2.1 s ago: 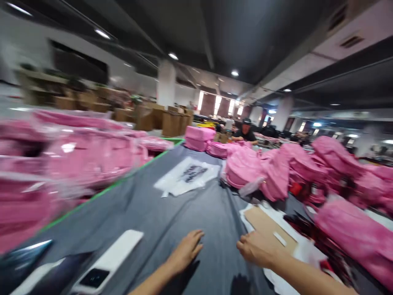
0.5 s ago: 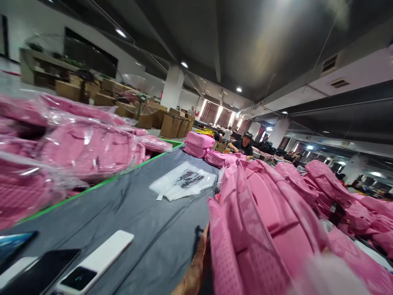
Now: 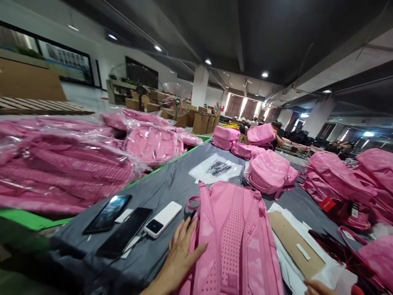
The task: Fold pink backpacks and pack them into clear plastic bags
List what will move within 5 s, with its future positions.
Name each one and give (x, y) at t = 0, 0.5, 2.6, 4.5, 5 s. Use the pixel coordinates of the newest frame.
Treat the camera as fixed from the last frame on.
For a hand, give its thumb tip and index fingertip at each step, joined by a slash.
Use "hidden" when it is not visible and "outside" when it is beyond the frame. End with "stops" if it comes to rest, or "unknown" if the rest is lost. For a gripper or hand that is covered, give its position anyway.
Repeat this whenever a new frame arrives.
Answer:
pink backpack: (232, 246) (229, 235) (229, 216) (233, 234) (235, 235)
left hand: (202, 238)/(196, 218) (209, 178)/(206, 177) (192, 181)/(190, 185) (224, 174)/(218, 182) (238, 192)/(242, 188)
right hand: (311, 274)/(309, 269) (226, 270)/(226, 272) (194, 191)/(195, 197) (220, 275)/(222, 277) (252, 196)/(256, 195)

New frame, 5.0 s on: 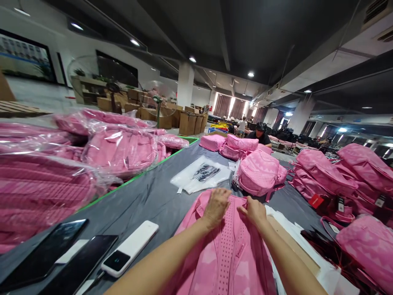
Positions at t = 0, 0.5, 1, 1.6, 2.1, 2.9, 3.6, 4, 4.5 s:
pink backpack: (224, 254) (213, 245) (212, 251) (216, 258) (215, 262) (214, 261) (212, 286) (218, 260) (216, 255)
right hand: (243, 203)/(247, 202) (249, 209)/(259, 215) (277, 226)/(284, 231) (269, 201)/(273, 200) (226, 210)/(228, 196) (231, 220)/(233, 207) (228, 215)/(230, 212) (237, 208)/(232, 200) (238, 207)/(238, 201)

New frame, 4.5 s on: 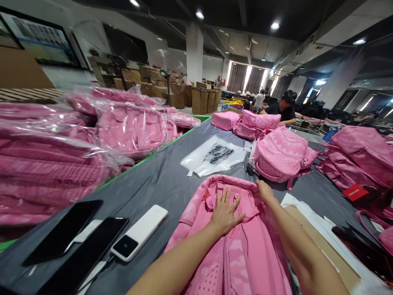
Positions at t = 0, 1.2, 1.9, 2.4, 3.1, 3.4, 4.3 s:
pink backpack: (230, 242) (233, 240) (225, 249) (226, 241) (215, 226) (223, 224) (222, 262)
clear plastic bag: hidden hidden hidden hidden (215, 154) (210, 159) (211, 226)
left hand: (245, 215)/(240, 195) (234, 270)/(239, 263) (229, 292)/(229, 241) (242, 222)/(238, 197) (238, 223)/(235, 197) (238, 224)/(237, 199) (197, 261)/(199, 244)
right hand: (255, 194)/(255, 187) outside outside (239, 206)/(236, 204) (224, 173)/(227, 172) (227, 169)/(232, 170) (196, 264)/(196, 248)

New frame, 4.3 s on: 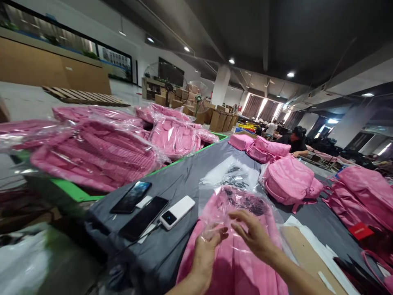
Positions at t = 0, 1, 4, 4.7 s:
clear plastic bag: (236, 209) (234, 220) (235, 198) (236, 219)
left hand: (227, 227)/(225, 223) (194, 231)/(192, 217) (204, 205)/(207, 204) unknown
right hand: (230, 225)/(226, 221) (232, 202)/(231, 209) (277, 234)/(270, 235) unknown

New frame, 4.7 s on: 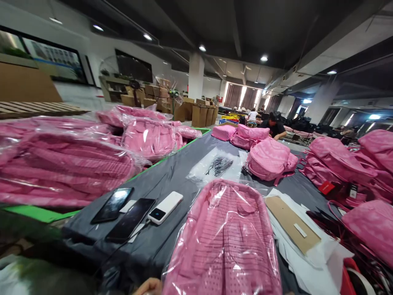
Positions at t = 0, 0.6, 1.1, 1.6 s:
clear plastic bag: (223, 200) (225, 219) (217, 220) (219, 220)
small translucent plastic sheet: hidden (270, 288) (270, 288) (262, 289)

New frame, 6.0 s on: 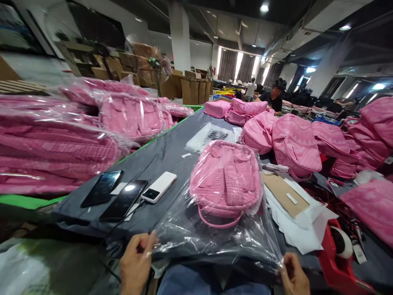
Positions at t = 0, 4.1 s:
left hand: (155, 231)/(145, 247) (165, 227)/(160, 235)
right hand: (283, 255)/(288, 261) (285, 238)/(286, 254)

